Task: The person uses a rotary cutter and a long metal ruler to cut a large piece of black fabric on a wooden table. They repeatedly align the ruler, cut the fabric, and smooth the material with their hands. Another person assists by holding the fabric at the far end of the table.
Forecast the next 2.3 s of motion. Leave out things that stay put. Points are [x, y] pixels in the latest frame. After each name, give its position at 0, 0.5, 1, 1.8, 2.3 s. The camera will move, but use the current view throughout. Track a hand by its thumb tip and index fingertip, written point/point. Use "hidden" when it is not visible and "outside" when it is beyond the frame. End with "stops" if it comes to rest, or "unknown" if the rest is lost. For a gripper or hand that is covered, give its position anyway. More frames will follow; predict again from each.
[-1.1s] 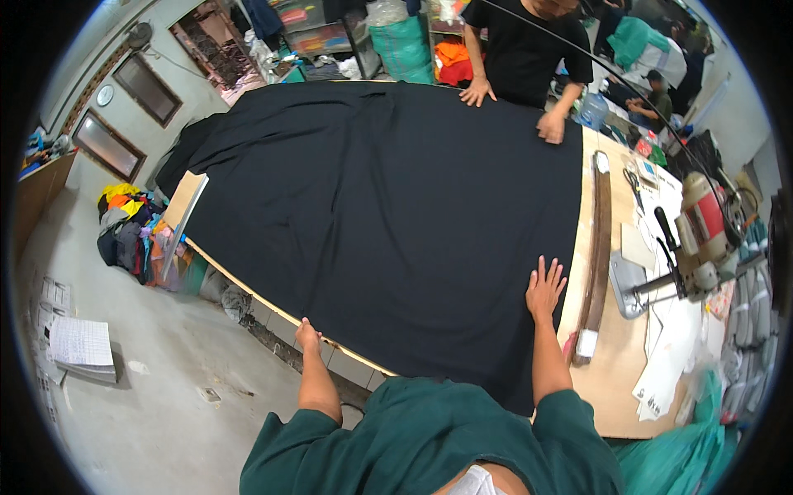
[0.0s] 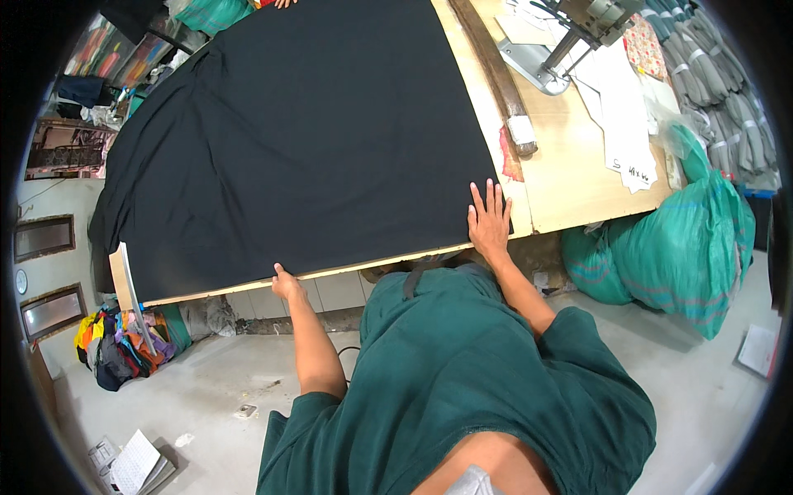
long brown bar with white taped ends: [493, 64] [461, 46] [440, 59] [445, 53] [445, 53]
large black fabric: [310, 148] [287, 154] stops
left hand: [274, 263]/[284, 271] [376, 198]/[356, 181] [403, 213]/[381, 194] [285, 315]/[290, 308] [190, 302]/[195, 296]
right hand: [472, 210]/[475, 186] [504, 132]/[523, 108] [455, 143]/[464, 115] [292, 258]/[284, 251] [233, 259]/[236, 251]

